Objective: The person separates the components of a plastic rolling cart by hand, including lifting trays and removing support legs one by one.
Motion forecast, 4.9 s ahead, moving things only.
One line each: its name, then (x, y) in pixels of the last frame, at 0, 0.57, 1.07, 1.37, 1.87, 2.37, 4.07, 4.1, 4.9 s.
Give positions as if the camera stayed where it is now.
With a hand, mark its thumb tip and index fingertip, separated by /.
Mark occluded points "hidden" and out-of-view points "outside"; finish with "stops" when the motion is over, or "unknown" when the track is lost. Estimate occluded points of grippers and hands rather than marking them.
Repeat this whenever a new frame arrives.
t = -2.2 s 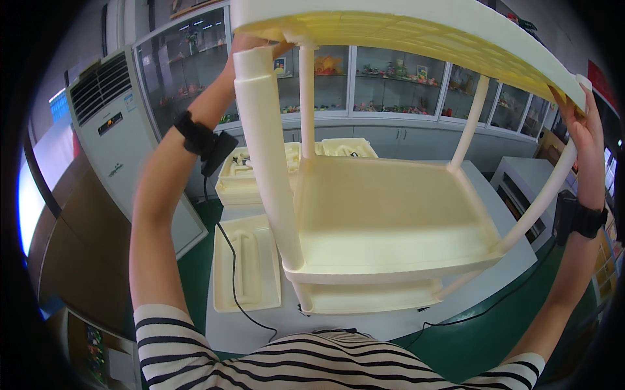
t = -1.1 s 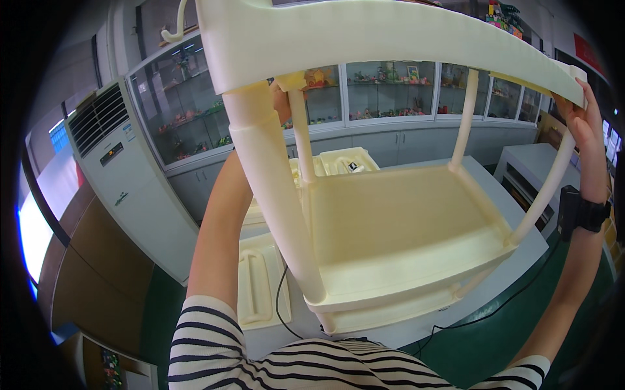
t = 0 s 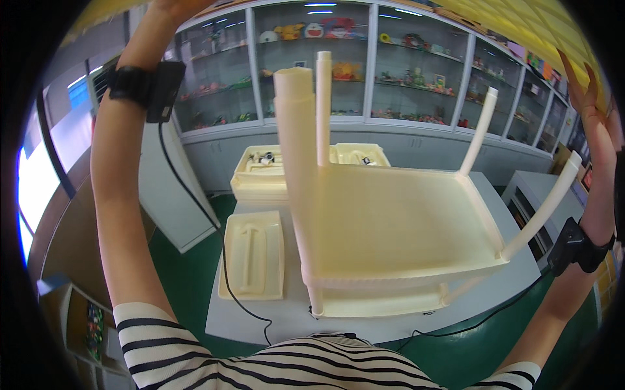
cream cart tray with hook: (508, 19) (59, 172) (128, 291) (171, 329) (222, 305) (222, 260) (249, 280) (250, 280) (256, 268)
small cream plastic bin: (253, 255) (253, 255) (253, 255) (253, 255) hidden hidden (244, 281) (246, 281) (251, 269)

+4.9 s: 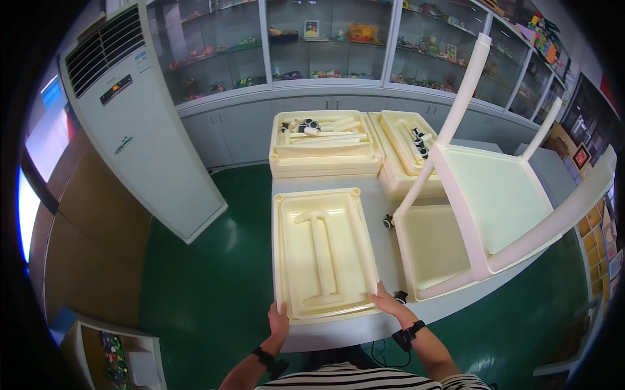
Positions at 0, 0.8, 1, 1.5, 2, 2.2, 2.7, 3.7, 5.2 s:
cream cart tray with hook: (324, 255) (365, 252) stops
cream plastic support leg: (559, 220) (559, 220) (561, 186) (547, 188) (568, 215) (578, 227) (324, 240) hidden hidden
cream plastic support leg: (465, 90) (465, 90) (465, 90) (465, 90) (465, 90) (465, 90) (465, 90) (459, 84) (447, 88)
small cream plastic bin: (322, 258) (361, 252) stops
left hand: (283, 303)/(279, 301) (501, 250)/(475, 206) (522, 236)/(510, 232) (509, 234)/(498, 241) (519, 263)/(502, 266) (526, 213)/(515, 208) (314, 264)/(301, 249) (435, 137)/(411, 107) (421, 117)/(411, 122)
right hand: (368, 296)/(373, 277) (536, 248)/(534, 234) (518, 231)/(516, 221) (515, 231)/(511, 226) (517, 241)/(509, 237) (514, 242)/(506, 239) (514, 241)/(509, 239) (506, 254)/(512, 238) (497, 271)/(508, 249)

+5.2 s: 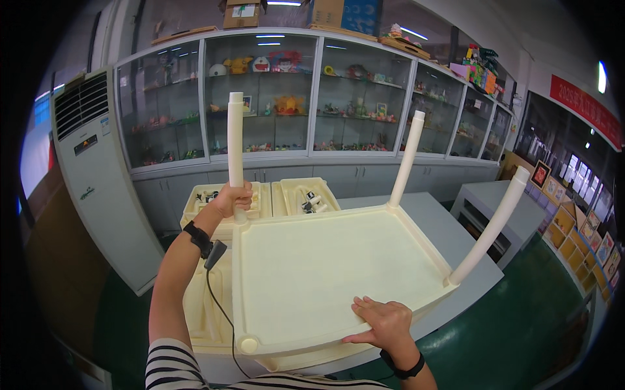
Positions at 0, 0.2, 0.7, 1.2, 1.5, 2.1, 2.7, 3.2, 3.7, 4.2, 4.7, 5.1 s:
cream plastic support leg: (236, 156) (238, 154) (201, 150) (191, 288) (193, 291) (189, 289) (179, 286) hidden hidden hidden hidden hidden
cream plastic support leg: (493, 229) (493, 229) (493, 229) (493, 229) (493, 229) (493, 229) (493, 229) (493, 229) (506, 223) (507, 223) (502, 213) (501, 214)
left hand: (250, 186)/(241, 192) (257, 183)/(250, 190) (211, 159)/(210, 168) (192, 309)/(183, 294) (199, 305)/(188, 287) (194, 303)/(190, 282) (190, 301)/(174, 289) (258, 298)/(253, 265) (319, 317)/(310, 301) (334, 325)/(319, 298) (337, 327)/(318, 304) (335, 325)/(316, 303)
right hand: (342, 333)/(361, 308) (340, 331)/(360, 306) (339, 329)/(359, 305) (335, 320)/(358, 299) (334, 321)/(359, 299) (346, 299)/(368, 271) (341, 301)/(365, 273) (342, 304)/(358, 284) (462, 252)/(470, 256) (474, 269)/(471, 263) (466, 246)/(473, 250) (467, 265)/(472, 261)

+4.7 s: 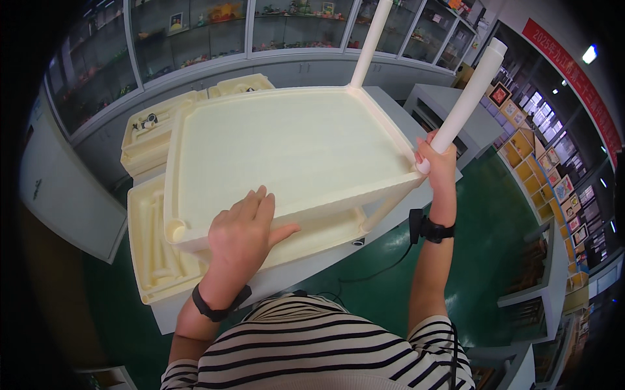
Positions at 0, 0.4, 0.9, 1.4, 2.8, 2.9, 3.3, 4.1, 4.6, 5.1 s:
cream plastic support leg: (464, 107) (463, 106) (485, 114) (81, 218) hidden hidden hidden hidden hidden hidden
cream plastic support leg: (371, 41) (371, 41) (371, 41) (371, 41) (447, 77) (455, 86) (470, 109) (470, 130) (460, 118) (460, 110)
cream plastic rolling cart: (288, 166) (288, 166) (288, 166) (288, 166) (311, 159) (312, 162) (303, 155) (287, 158) (286, 155) (284, 154)
left hand: (292, 226)/(267, 202) (289, 224)/(264, 201) (301, 230)/(274, 186) (115, 224)/(98, 214) (234, 151)/(225, 150) (233, 156)/(217, 148) (310, 280)/(318, 251) (254, 258)/(246, 239) (254, 255)/(252, 242) (258, 254)/(255, 239)
right hand: (423, 136)/(431, 141) (425, 155)/(430, 152) (419, 180)/(427, 162) (352, 200)/(347, 163) (422, 218)/(426, 200) (392, 232)/(412, 202) (377, 304)/(361, 236) (406, 163)/(419, 160) (398, 166)/(411, 162) (401, 151)/(415, 149)

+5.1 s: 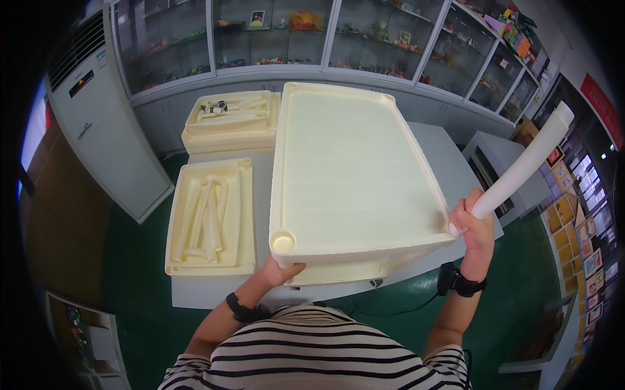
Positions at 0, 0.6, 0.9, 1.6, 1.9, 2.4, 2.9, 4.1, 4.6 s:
cream plastic support leg: (518, 174) (516, 182) (512, 167) (543, 211) (452, 177) (147, 316) (151, 258) hidden hidden
cream plastic rolling cart: (352, 180) (342, 176) (343, 176) (343, 176) (339, 174) (339, 174) (339, 174) (343, 183) (341, 186)
left hand: (302, 267)/(302, 252) (288, 259)/(286, 250) (289, 263)/(286, 255) (292, 261)/(287, 253) (228, 254)/(214, 209) (98, 334)/(78, 301) (164, 243)/(140, 259) (256, 264)/(275, 262) (251, 269)/(272, 257)
right hand: (460, 205)/(472, 206) (453, 205)/(464, 213) (456, 201)/(467, 206) (491, 187)/(491, 200) (401, 267)/(404, 230) (294, 302)/(280, 284) (318, 283)/(313, 271) (436, 259)/(430, 235) (445, 268)/(426, 246)

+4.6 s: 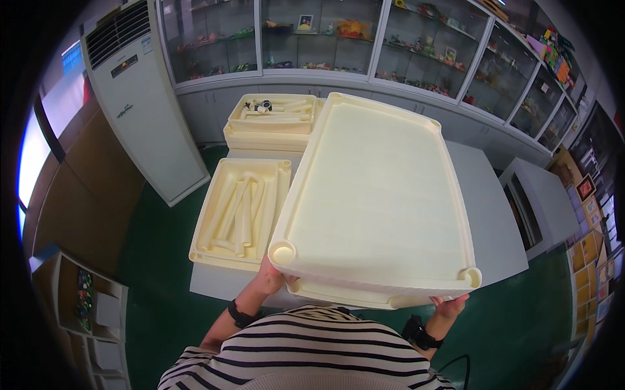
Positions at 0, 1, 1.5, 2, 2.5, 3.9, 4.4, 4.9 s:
cream plastic rolling cart: (376, 200) (378, 204) (397, 217) (414, 195) (393, 198) (383, 207) (441, 241) (467, 248)
left hand: (275, 270)/(297, 261) (275, 267)/(296, 259) (287, 215)/(318, 232) (344, 251)/(350, 226) (298, 214)/(297, 218) (285, 214)/(284, 221) (365, 199)/(352, 184) (396, 310)/(414, 289)
right hand: (466, 296)/(451, 271) (472, 304)/(457, 274) (467, 317)/(440, 316) (386, 276)/(370, 275) (482, 291)/(488, 283) (502, 295)/(474, 285) (508, 346)/(484, 338) (495, 328)/(480, 309)

